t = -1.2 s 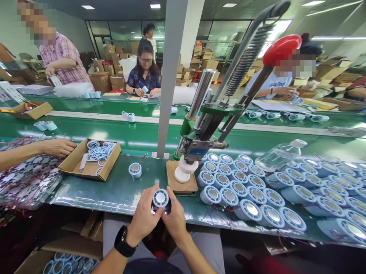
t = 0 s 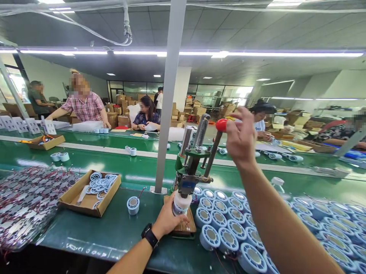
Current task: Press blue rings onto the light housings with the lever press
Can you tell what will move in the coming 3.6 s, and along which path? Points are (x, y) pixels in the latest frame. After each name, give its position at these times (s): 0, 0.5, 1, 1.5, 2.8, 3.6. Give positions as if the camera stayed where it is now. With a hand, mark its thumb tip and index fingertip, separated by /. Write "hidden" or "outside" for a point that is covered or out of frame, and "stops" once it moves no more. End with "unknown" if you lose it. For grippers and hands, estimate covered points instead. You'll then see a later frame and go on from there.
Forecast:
light blue round light housing: (180, 209) (179, 212) (179, 213) (182, 210) (159, 201) (159, 201)
light blue round light housing: (133, 205) (133, 205) (133, 205) (143, 205) (135, 208) (153, 245)
blue plastic ring: hidden hidden hidden hidden (128, 230) (154, 240)
left hand: (186, 217)/(180, 193) (185, 221)/(175, 192) (152, 211)/(152, 194) (138, 198)/(142, 186) (125, 239)/(131, 217) (151, 251)/(152, 222)

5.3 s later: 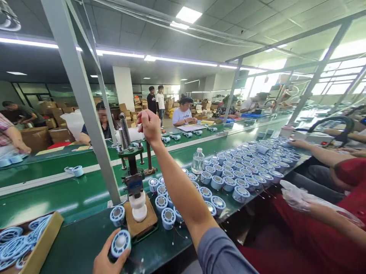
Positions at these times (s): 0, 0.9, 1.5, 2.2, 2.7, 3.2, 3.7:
light blue round light housing: (118, 215) (118, 215) (118, 215) (122, 218) (108, 217) hidden hidden
light blue round light housing: (121, 244) (139, 208) (139, 209) (141, 213) (112, 251) (104, 225) (106, 223)
press lever with red knob: (148, 145) (156, 150) (164, 151) (155, 141) hidden hidden hidden
left hand: (127, 238)/(121, 225) (144, 213)/(135, 195) (144, 215)/(135, 196) (123, 223)/(127, 204) (109, 219)/(110, 209) (96, 213)/(102, 212) (100, 209)/(107, 208)
right hand: (143, 110)/(136, 118) (157, 133)/(148, 138) (154, 144)/(153, 132) (134, 212)/(148, 192) (114, 257)/(110, 243) (112, 223)/(99, 219) (107, 226)/(102, 220)

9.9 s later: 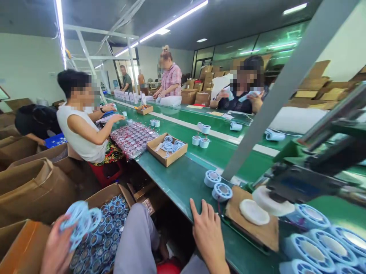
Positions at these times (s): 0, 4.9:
bunch of blue plastic rings: (81, 221) outside
left hand: (90, 201)/(87, 198) outside
right hand: (202, 221)/(191, 200) (195, 224)/(189, 206)

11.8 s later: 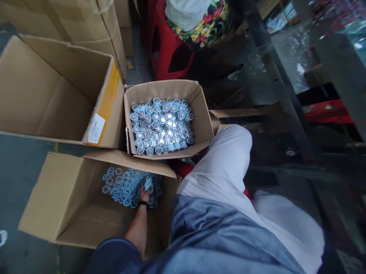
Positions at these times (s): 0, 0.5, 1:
bunch of blue plastic rings: (148, 185) (148, 204) hidden
left hand: (150, 183)/(149, 183) (151, 207)/(143, 201) unknown

